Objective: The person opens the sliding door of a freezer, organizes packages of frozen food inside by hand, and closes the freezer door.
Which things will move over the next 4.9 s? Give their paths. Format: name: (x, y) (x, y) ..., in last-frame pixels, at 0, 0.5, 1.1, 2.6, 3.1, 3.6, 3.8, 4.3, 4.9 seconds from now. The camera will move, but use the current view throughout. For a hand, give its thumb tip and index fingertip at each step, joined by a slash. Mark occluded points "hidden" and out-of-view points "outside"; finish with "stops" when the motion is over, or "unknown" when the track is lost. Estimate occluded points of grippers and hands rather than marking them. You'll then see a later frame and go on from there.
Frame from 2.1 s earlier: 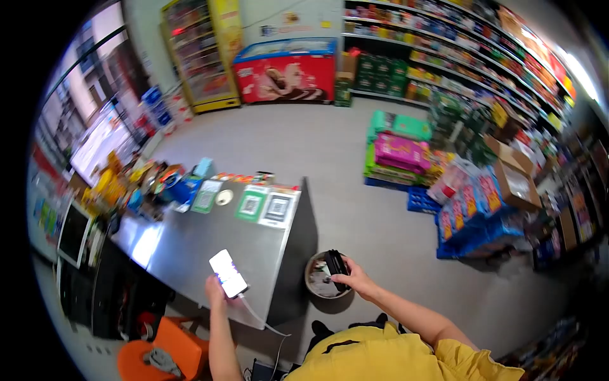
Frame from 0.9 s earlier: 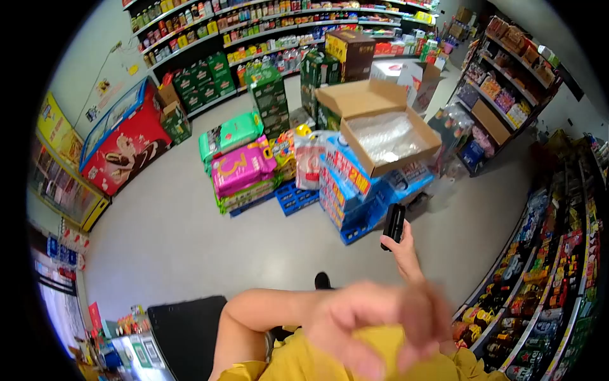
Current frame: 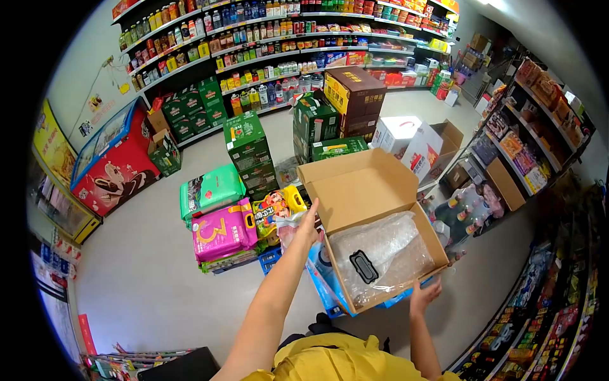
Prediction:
brown cardboard box with hinged lid: (376, 231) (377, 218) (377, 263) hidden hidden hidden hidden hidden hidden
left hand: (318, 199)/(321, 206) (337, 237)/(317, 193) (313, 278)/(328, 255) (120, 275)/(120, 269) (110, 247)/(111, 242) (94, 213)/(96, 210) (94, 196)/(96, 192) (93, 178)/(95, 176) (94, 155)/(96, 152)
right hand: (414, 279)/(438, 275) (401, 284)/(397, 282) (402, 289)/(401, 285) unknown

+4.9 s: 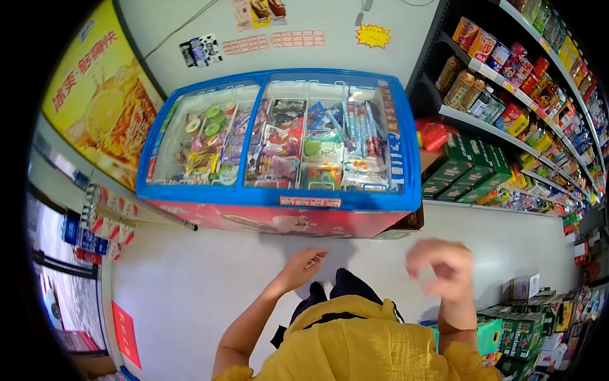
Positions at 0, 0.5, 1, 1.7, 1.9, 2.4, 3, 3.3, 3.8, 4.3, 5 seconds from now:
sliding glass freezer door: (326, 135) (326, 135) (329, 130) (268, 131) (252, 134) (245, 140) stops
bunch of long ice pop packets: (364, 131) (364, 131) (364, 131) (364, 131) (364, 131) (357, 127) (357, 129) (358, 128) (358, 124) (361, 120) (362, 117)
left hand: (319, 265)/(325, 251) (329, 207)/(334, 196) (353, 179)/(361, 170) (341, 149)/(347, 144) (336, 153)/(338, 148) (344, 135)/(338, 134) (351, 135)/(343, 129) (354, 136)/(344, 129) (356, 137)/(345, 131) (364, 130)/(356, 116) (356, 138)/(349, 129)
right hand: (420, 281)/(414, 266) (404, 176)/(417, 167) (404, 170)/(415, 162) (322, 170)/(323, 159) (315, 172)/(306, 164) (369, 126)/(376, 115) (366, 130)/(375, 127) (365, 133)/(374, 126) (359, 121)/(372, 116) (369, 131)/(378, 127) (370, 140)/(381, 127)

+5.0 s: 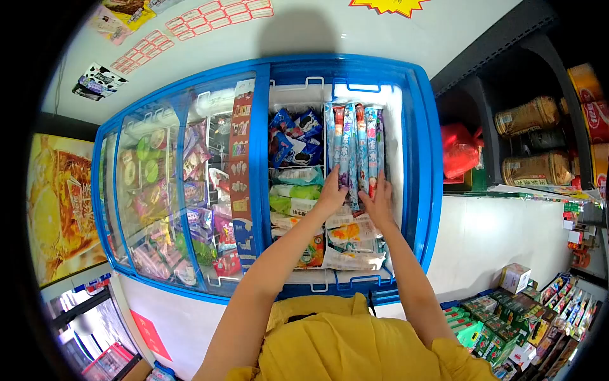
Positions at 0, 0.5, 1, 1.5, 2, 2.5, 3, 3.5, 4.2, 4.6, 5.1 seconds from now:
white and orange ice cream packet: (353, 231) (353, 231) (353, 234) (351, 241) (355, 237) (349, 222) (359, 220) stops
white and orange ice cream packet: (353, 259) (353, 259) (353, 259) (353, 259) (355, 247) (343, 238) stops
white and orange ice cream packet: (286, 222) (286, 222) (286, 222) (286, 222) (286, 222) (286, 222) (295, 227) (312, 212) (294, 222) stops
left hand: (344, 188)/(335, 165) (341, 202)/(332, 180) (340, 252)/(344, 236) (337, 275)/(332, 254) (338, 252)/(338, 237) (324, 273)/(327, 254) (313, 285)/(317, 271) (313, 253)/(304, 232) (309, 265)/(304, 250) (306, 256)/(301, 237) (304, 259)/(297, 238)
right hand: (367, 193)/(387, 171) (366, 171)/(361, 165) (362, 240)/(359, 223) (362, 242)/(359, 226) (374, 232)/(379, 220) (357, 229)/(359, 211) (309, 235)/(304, 227) (347, 224)/(331, 210) (303, 220)/(288, 205) (299, 229)/(288, 218) (303, 229)/(294, 220)

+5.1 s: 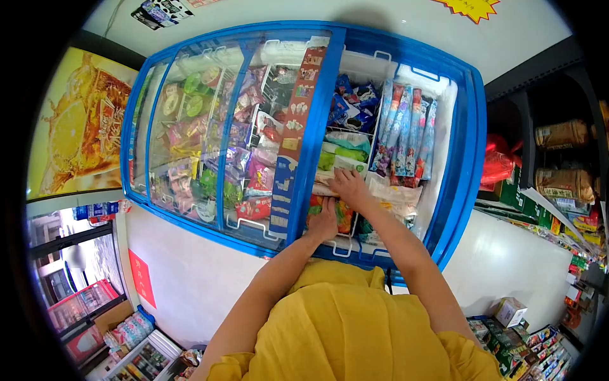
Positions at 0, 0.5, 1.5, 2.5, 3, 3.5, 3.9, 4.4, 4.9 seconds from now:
sliding glass freezer door: (233, 136) (233, 136) (233, 136) (233, 136) (233, 136) (233, 136) (233, 136) (227, 147) (227, 146)
left hand: (331, 222)/(329, 200) (337, 229)/(343, 209) (336, 212)/(342, 184) (337, 220)/(340, 200) (339, 221)/(343, 205) (342, 224)/(347, 209) (302, 234)/(309, 226) (298, 250)/(302, 236) (298, 223)/(301, 207)
right hand: (339, 190)/(333, 178) (356, 202)/(343, 187) (349, 189)/(347, 185) (360, 147)/(360, 133) (353, 155)/(346, 150) (355, 160)/(354, 151) (301, 188)/(296, 180) (291, 220)/(293, 215) (314, 224)/(306, 201)

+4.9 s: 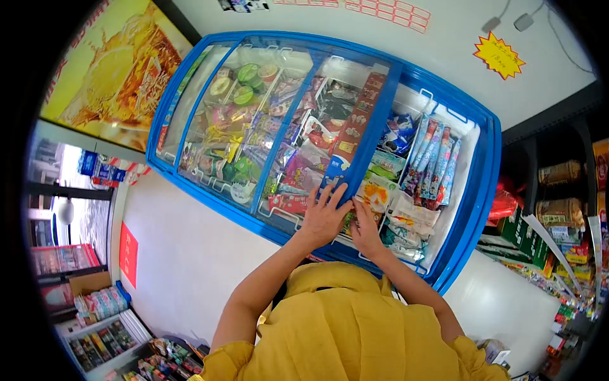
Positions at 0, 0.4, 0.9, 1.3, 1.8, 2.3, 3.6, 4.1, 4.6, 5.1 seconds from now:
sliding glass freezer door: (278, 137) (250, 124) (244, 123) (244, 129) stops
pink and purple ice cream packet: (304, 177) (306, 177) (309, 177) (308, 177) (322, 152) (324, 156) (311, 177) (312, 178) (306, 171) (309, 168)
red and white ice cream packet: hidden (303, 196) (303, 196) (303, 196) (320, 181) (314, 187) (297, 192) (301, 202) (309, 202) (305, 199)
left hand: (343, 216)/(350, 201) (294, 195)/(301, 181) (271, 184)/(277, 171) (308, 211)/(312, 202) (319, 179)/(317, 186) (321, 195)/(315, 196) (254, 268)/(256, 266) (265, 225)/(273, 218) (296, 198)/(298, 188) (294, 199)/(294, 193)
right hand: (354, 221)/(354, 198) (311, 208)/(310, 183) (323, 188)/(324, 171) (315, 194)/(318, 175) (335, 147)/(337, 144) (339, 153)/(341, 150) (311, 200)/(307, 184) (308, 202)/(306, 195) (313, 181)/(310, 169) (311, 218)/(313, 196)

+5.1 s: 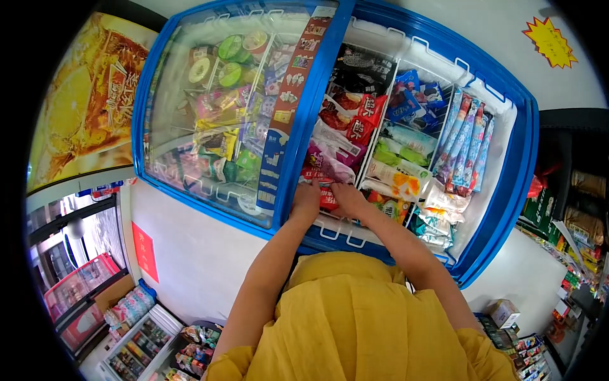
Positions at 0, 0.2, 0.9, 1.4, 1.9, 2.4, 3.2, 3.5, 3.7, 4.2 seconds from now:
red and white ice cream packet: (324, 194) (324, 194) (347, 182) (357, 174) (316, 183) (319, 181) (313, 176) stops
left hand: (311, 194)/(311, 187) (316, 194)/(316, 190) (323, 196)/(327, 188) (321, 196)/(326, 187) (331, 211)/(332, 200) (342, 217)/(333, 204) (346, 178)/(349, 165) (347, 155)/(342, 130) (346, 157)/(341, 127) (345, 154)/(339, 123)
right hand: (334, 214)/(333, 188) (332, 216)/(327, 184) (344, 192)/(351, 177) (352, 186)/(363, 169) (329, 194)/(320, 166) (335, 196)/(322, 181) (346, 136)/(351, 111) (344, 137)/(339, 117) (341, 130)/(336, 111) (362, 104)/(360, 99)

